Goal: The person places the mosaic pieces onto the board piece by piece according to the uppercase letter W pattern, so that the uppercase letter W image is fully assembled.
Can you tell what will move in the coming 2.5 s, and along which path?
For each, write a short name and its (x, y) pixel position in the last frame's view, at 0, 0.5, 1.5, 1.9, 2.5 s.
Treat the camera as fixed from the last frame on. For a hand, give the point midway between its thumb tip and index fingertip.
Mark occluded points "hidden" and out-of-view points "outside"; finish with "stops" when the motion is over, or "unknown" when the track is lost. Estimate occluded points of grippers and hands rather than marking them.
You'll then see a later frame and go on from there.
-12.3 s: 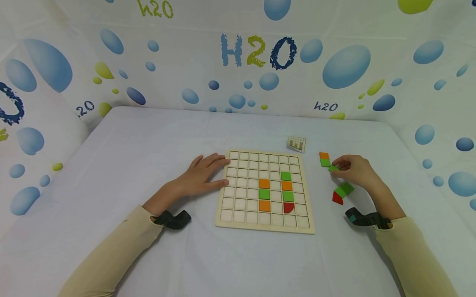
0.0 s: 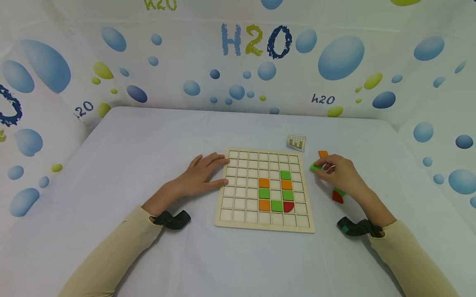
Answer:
green square tile: (315, 168) (313, 171) (284, 167) (277, 167) (279, 168)
right hand: (310, 170) (307, 173) (283, 171) (274, 172) (275, 174)

